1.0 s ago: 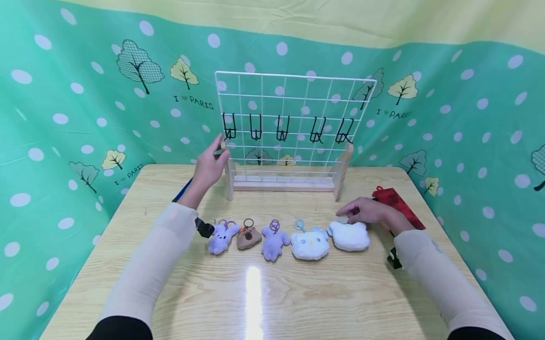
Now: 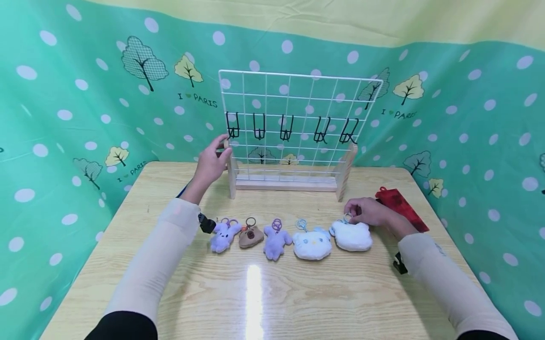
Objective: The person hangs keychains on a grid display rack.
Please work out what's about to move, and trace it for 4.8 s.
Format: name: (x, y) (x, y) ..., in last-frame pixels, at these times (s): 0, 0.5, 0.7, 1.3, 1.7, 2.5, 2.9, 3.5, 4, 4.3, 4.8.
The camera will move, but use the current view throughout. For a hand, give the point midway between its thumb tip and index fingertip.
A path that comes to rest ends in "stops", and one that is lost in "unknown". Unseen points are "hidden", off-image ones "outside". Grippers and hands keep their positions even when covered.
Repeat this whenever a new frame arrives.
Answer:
white cat plush keychain: (353, 237) (352, 237) (352, 236) (351, 235) (351, 231) (344, 202) (343, 187) (344, 181) (347, 172) (349, 171) (343, 167)
right hand: (346, 219) (345, 218) (347, 217) (348, 207) (348, 204) (352, 181) (354, 171) (356, 161) (359, 149) stops

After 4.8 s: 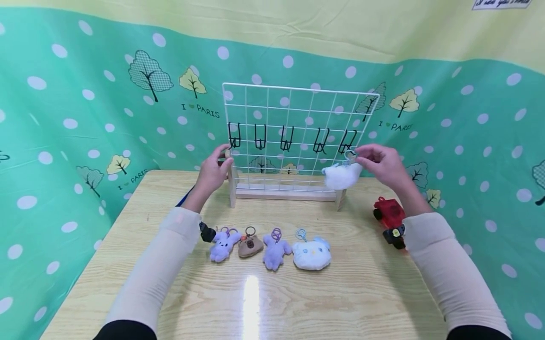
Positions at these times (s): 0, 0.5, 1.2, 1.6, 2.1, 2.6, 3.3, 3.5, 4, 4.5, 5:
right hand: (354, 156) (349, 166) (332, 186) (321, 196) (311, 210) (303, 225) (297, 235) (296, 235) (297, 235) (300, 233) (300, 231)

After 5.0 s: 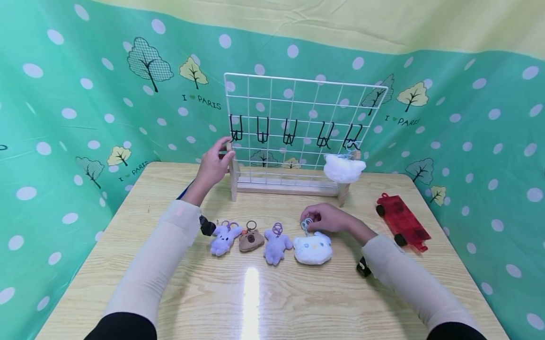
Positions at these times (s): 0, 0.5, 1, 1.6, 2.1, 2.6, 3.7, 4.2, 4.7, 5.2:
white cat plush keychain with blue eyes: (313, 248) (312, 244) (312, 228) (317, 209) (322, 193) (324, 183) (322, 175) (323, 174) (318, 170) (318, 170)
right hand: (301, 227) (305, 218) (310, 204) (318, 191) (325, 176) (327, 164) (328, 152) (328, 155) (327, 161) (314, 176)

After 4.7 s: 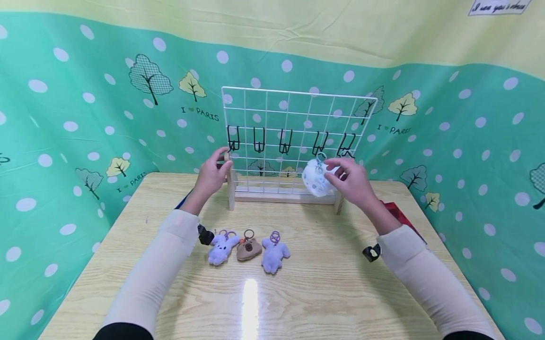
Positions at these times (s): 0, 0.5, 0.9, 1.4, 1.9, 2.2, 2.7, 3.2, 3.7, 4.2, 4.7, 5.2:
right hand: (322, 168) (310, 183) (301, 192) (290, 204) (279, 216) (272, 228) (271, 237) (271, 239) (275, 238) (275, 238) (278, 240) (285, 227)

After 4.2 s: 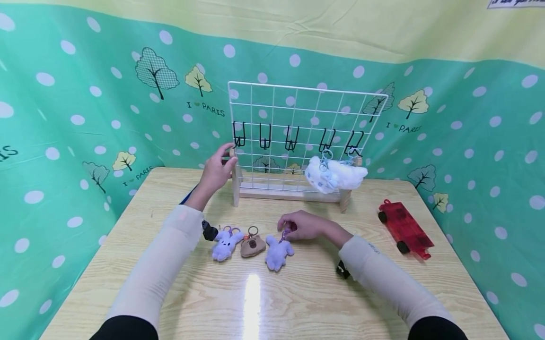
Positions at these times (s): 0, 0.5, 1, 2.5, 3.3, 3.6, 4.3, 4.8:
purple plush keychain: (278, 253) (278, 253) (284, 247) (288, 195) (286, 174) (283, 172) (287, 171) (290, 165)
right hand: (279, 236) (283, 238) (290, 225) (291, 183) (290, 158) (291, 155) (291, 153) (293, 160)

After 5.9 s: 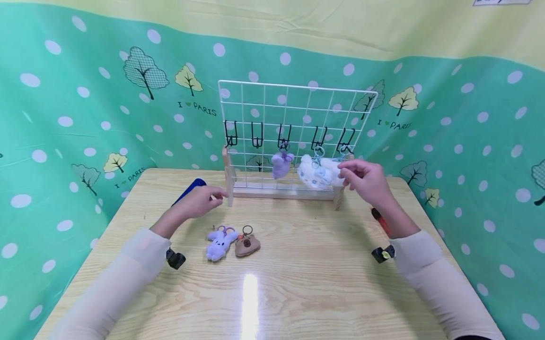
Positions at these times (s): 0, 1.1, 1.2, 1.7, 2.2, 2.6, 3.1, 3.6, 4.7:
purple bunny plush keychain: (220, 246) (219, 247) (218, 248) (219, 247) (219, 246) (224, 237) (229, 232) (237, 218) (250, 201)
left hand: (221, 199) (227, 234) (227, 235) (226, 234) (225, 229) (227, 218) (230, 214) (234, 204) (244, 185)
right hand: (338, 168) (354, 160) stops

